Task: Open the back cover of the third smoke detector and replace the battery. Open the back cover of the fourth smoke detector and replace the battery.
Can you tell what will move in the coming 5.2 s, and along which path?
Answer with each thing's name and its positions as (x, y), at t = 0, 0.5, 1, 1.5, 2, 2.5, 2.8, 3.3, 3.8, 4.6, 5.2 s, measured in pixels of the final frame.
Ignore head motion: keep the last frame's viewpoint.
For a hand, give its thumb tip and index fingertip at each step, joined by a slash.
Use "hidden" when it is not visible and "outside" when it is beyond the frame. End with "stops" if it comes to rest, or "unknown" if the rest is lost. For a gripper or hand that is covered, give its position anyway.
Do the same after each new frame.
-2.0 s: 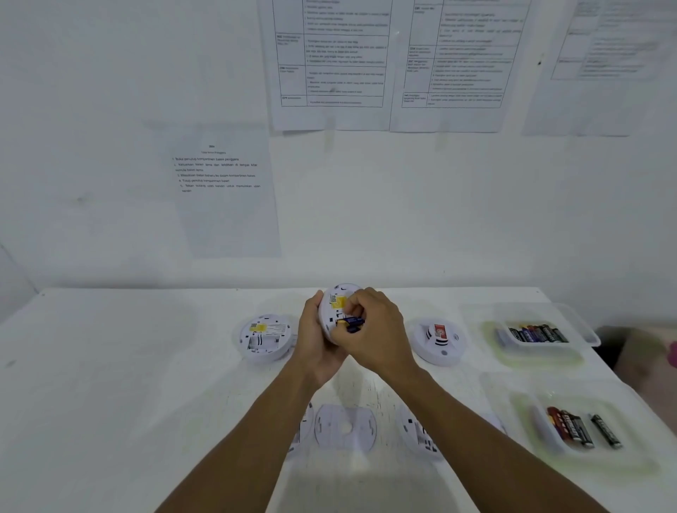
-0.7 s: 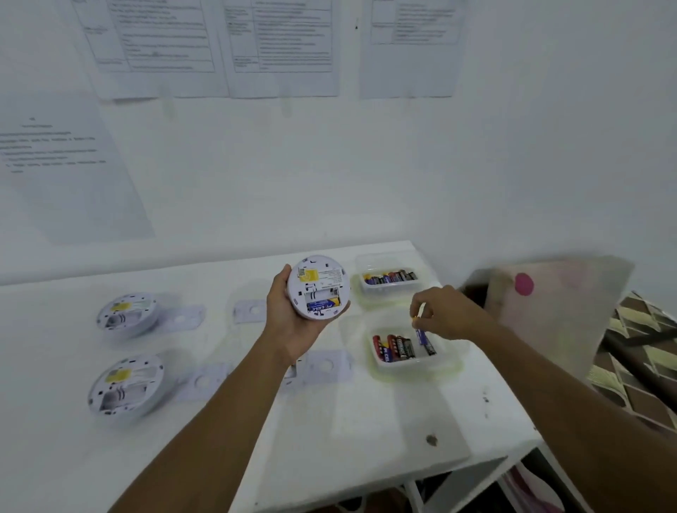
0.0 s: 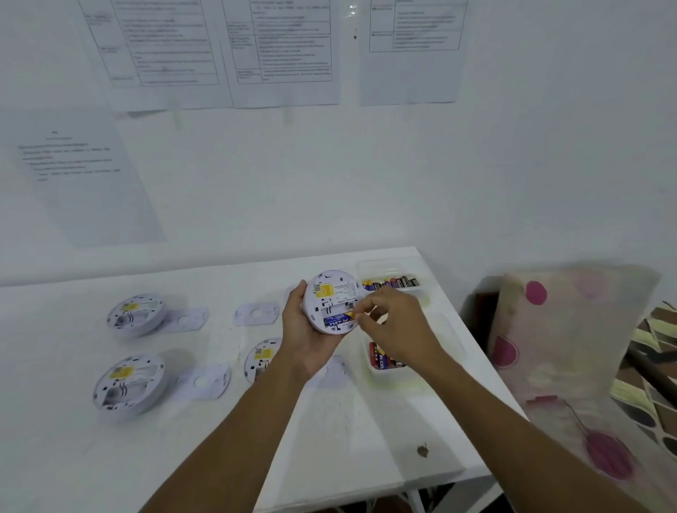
round white smoke detector: (332, 301) (320, 292) (321, 293) (329, 300) (309, 302) (225, 296) (196, 296) (211, 304) stops
round white smoke detector: (312, 296) (312, 296) (312, 296) (312, 296) (312, 296) (312, 296) (312, 296) (312, 296) (312, 296) (301, 285) (279, 269)
blue and yellow battery: (337, 318) (327, 309) (355, 303) (413, 355) (418, 355) stops
left hand: (310, 283)/(342, 281) (296, 276)/(327, 274) (298, 278)/(329, 275) (303, 282)/(332, 278) (287, 278)/(317, 280) (218, 285)/(220, 285) (194, 290)/(193, 289) (201, 294)/(205, 293) (210, 288)/(208, 278) (311, 289)/(304, 274) (265, 249)/(297, 254)
right hand: (359, 316)/(354, 315) (344, 311)/(341, 305) (361, 294)/(364, 293) (406, 341)/(409, 341) (336, 294)/(339, 292) (263, 292)/(265, 293) (254, 315)/(254, 301) (262, 316)/(260, 310) (263, 303)/(260, 300) (334, 287)/(325, 288) (269, 276)/(293, 250)

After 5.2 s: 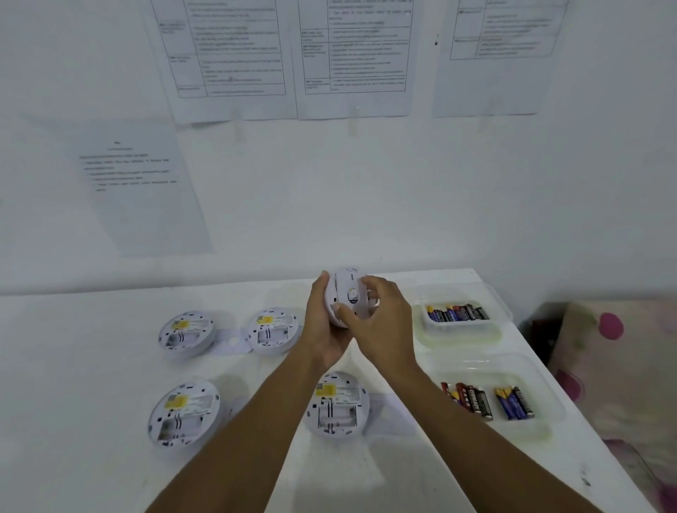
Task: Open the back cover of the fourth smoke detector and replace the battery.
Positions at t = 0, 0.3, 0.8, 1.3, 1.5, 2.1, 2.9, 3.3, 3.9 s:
round white smoke detector: (345, 296) (340, 301) (333, 302) (309, 306) (311, 305) (322, 305) (327, 316) (327, 316) (381, 334)
white detector back cover: (351, 294) (345, 299) (346, 287) (376, 340) (408, 342) stops
blue and yellow battery: hidden hidden (302, 310) (302, 310) (302, 310) (302, 310) (332, 335) (335, 334) (500, 402)
left hand: (331, 274)/(364, 280) (326, 280)/(356, 284) (313, 281)/(346, 281) (287, 286)/(318, 286) (289, 286)/(321, 287) (299, 287)/(331, 283) (311, 300)/(345, 300) (307, 297)/(342, 298) (359, 310)/(387, 304)
right hand: (337, 306)/(361, 277) (329, 315)/(354, 288) (350, 301)/(348, 293) (393, 328)/(376, 322) (372, 342)/(367, 322) (354, 302)/(353, 289) (321, 339)/(333, 329) (327, 340)/(326, 326) (484, 378)/(489, 380)

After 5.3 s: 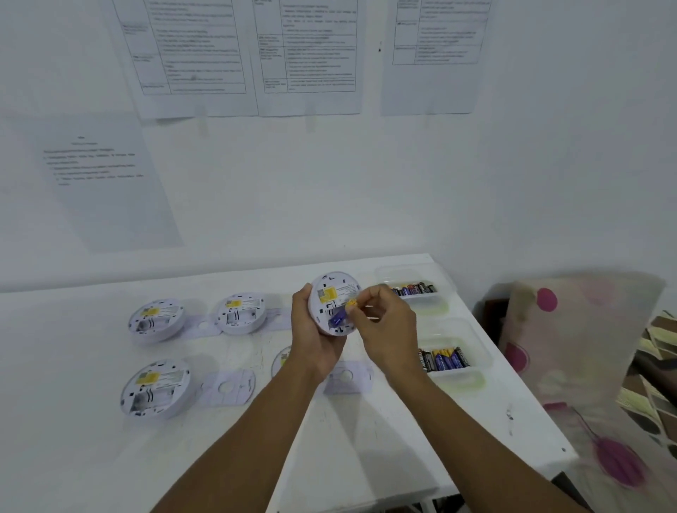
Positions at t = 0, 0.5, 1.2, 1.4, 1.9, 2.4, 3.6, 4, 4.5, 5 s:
round white smoke detector: (334, 303) (338, 303) (344, 298) (351, 292) (348, 283) (340, 272) (336, 268) (336, 272) stops
blue and yellow battery: (342, 314) (436, 358) stops
black battery: hidden hidden hidden hidden hidden (385, 258) (344, 280) stops
left hand: (315, 288)/(344, 284) (317, 284)/(341, 280) (323, 278)/(349, 275) (333, 273)/(355, 271) (334, 264)/(352, 264) (323, 254)/(341, 253) (318, 253)/(340, 247) (318, 256)/(342, 251) (321, 257)/(340, 254) (315, 258)/(336, 254)
right hand: (351, 307)/(356, 304) (429, 344)/(432, 340) (435, 296)/(432, 297) (435, 286)/(434, 287) (421, 283)/(422, 276) (389, 257)/(392, 251) (423, 269)/(412, 270) (419, 289)/(414, 283) (418, 293)/(414, 287) (404, 266)/(403, 261)

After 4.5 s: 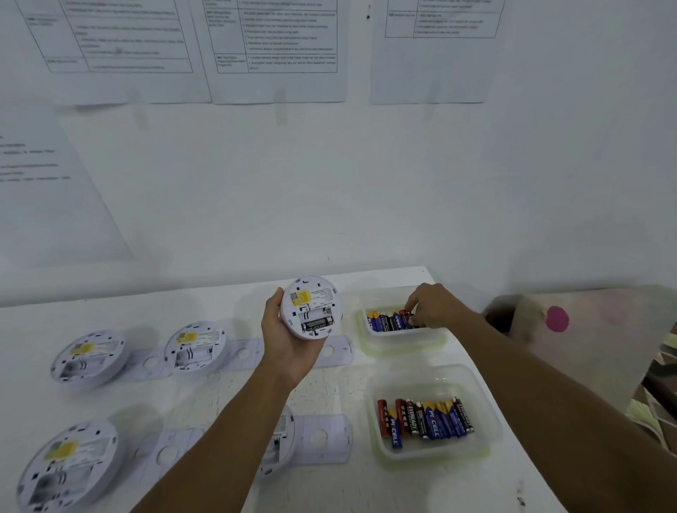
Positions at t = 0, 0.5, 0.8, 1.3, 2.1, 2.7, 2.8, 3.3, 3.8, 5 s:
round white smoke detector: (311, 308) (308, 307) (311, 309) (303, 308) (246, 312) (247, 315) (252, 316) (257, 314) (255, 317) (267, 314)
white detector back cover: (332, 351) (332, 351) (332, 351) (332, 351) (315, 353) (282, 306) (270, 310) (254, 315) (253, 317) hidden
black battery: hidden (395, 305) (326, 308) (307, 321) (240, 326) (240, 326) (240, 326) hidden hidden hidden
left hand: (290, 288)/(316, 280) (284, 289)/(312, 281) (287, 291)/(320, 284) (280, 294)/(315, 289) (212, 297)/(246, 287) (217, 298)/(250, 288) (227, 296)/(261, 286) (230, 299)/(269, 295) (230, 302)/(269, 296) (213, 291)/(259, 285)
right hand: (412, 321)/(408, 313) (395, 296)/(394, 290) (326, 306)/(323, 295) (299, 327)/(305, 318) (314, 369)/(310, 344) (296, 286)/(285, 289) (283, 285)/(278, 282) (241, 324)/(257, 303) (236, 318)/(252, 306) (273, 299)/(265, 305)

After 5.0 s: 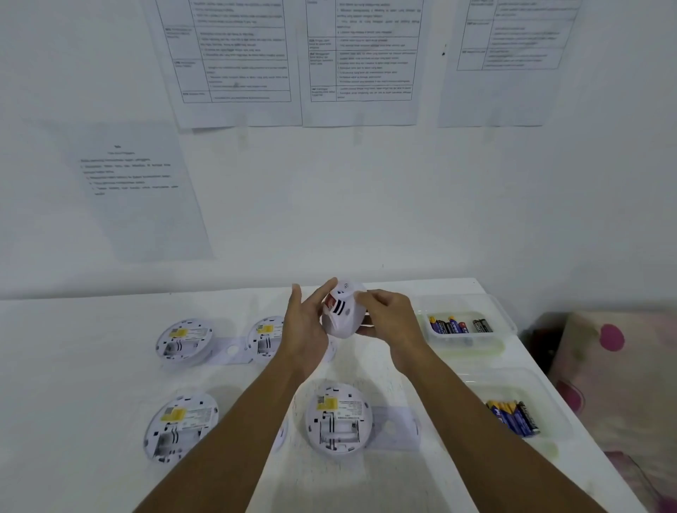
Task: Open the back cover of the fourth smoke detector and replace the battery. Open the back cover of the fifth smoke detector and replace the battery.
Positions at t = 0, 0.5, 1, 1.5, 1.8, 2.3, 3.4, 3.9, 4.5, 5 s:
round white smoke detector: (267, 338) (267, 338) (267, 338) (267, 338) (270, 341) (253, 325) (394, 303) (401, 302) (380, 294) (374, 295)
round white smoke detector: (343, 310) (353, 316) (369, 339) (375, 342) stops
blue and yellow battery: hidden hidden hidden hidden hidden hidden (452, 326) (450, 306) (380, 309) (372, 312)
left hand: (300, 286)/(336, 284) (333, 310)/(331, 309) (346, 343)/(353, 348) (302, 340)/(284, 306) (281, 362)/(259, 308) (234, 305)/(273, 308) (365, 290)/(394, 292) (371, 289)/(397, 289) (350, 286)/(376, 281) (347, 285)/(374, 281)
right hand: (356, 294)/(349, 300) (374, 323)/(372, 307) (382, 345)/(394, 347) (361, 329)/(358, 320) (307, 334)/(308, 326) (287, 326)/(287, 317) (460, 332)/(454, 319) (454, 297)/(455, 294) (398, 305)/(399, 305) (415, 323)/(388, 308)

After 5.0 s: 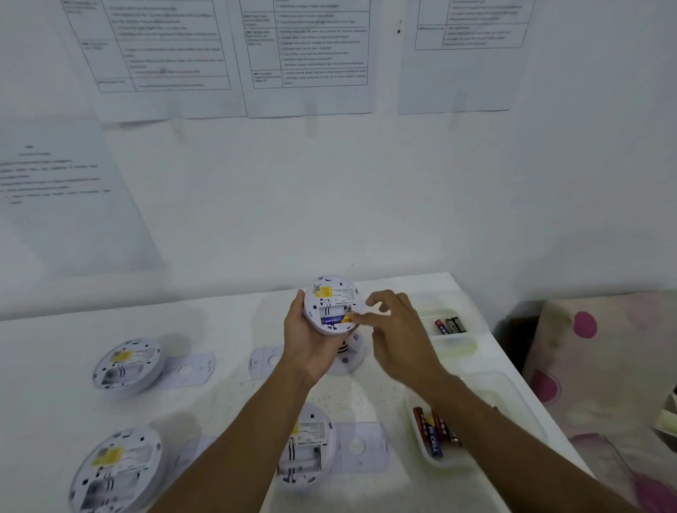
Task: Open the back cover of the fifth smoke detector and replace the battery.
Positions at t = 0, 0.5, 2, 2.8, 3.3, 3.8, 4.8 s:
round white smoke detector: (333, 305) (332, 304) (313, 316) (256, 323) (143, 327) (131, 335) (164, 330)
white detector back cover: (267, 362) (267, 362) (267, 362) (267, 362) (256, 365) (249, 347) (202, 325)
blue and yellow battery: hidden (403, 326) (324, 319) (273, 326) (202, 325) (202, 325) hidden
left hand: (307, 292)/(337, 285) (307, 291)/(333, 283) (298, 298)/(328, 291) (253, 304)/(287, 295) (170, 302)/(211, 291) (163, 311)/(204, 299) (191, 307)/(233, 301)
right hand: (382, 330)/(351, 316) (407, 331)/(403, 320) (330, 316)/(328, 315) (275, 323)/(285, 311) (262, 373)/(263, 348) (268, 338)/(262, 325) (198, 342)/(210, 309)

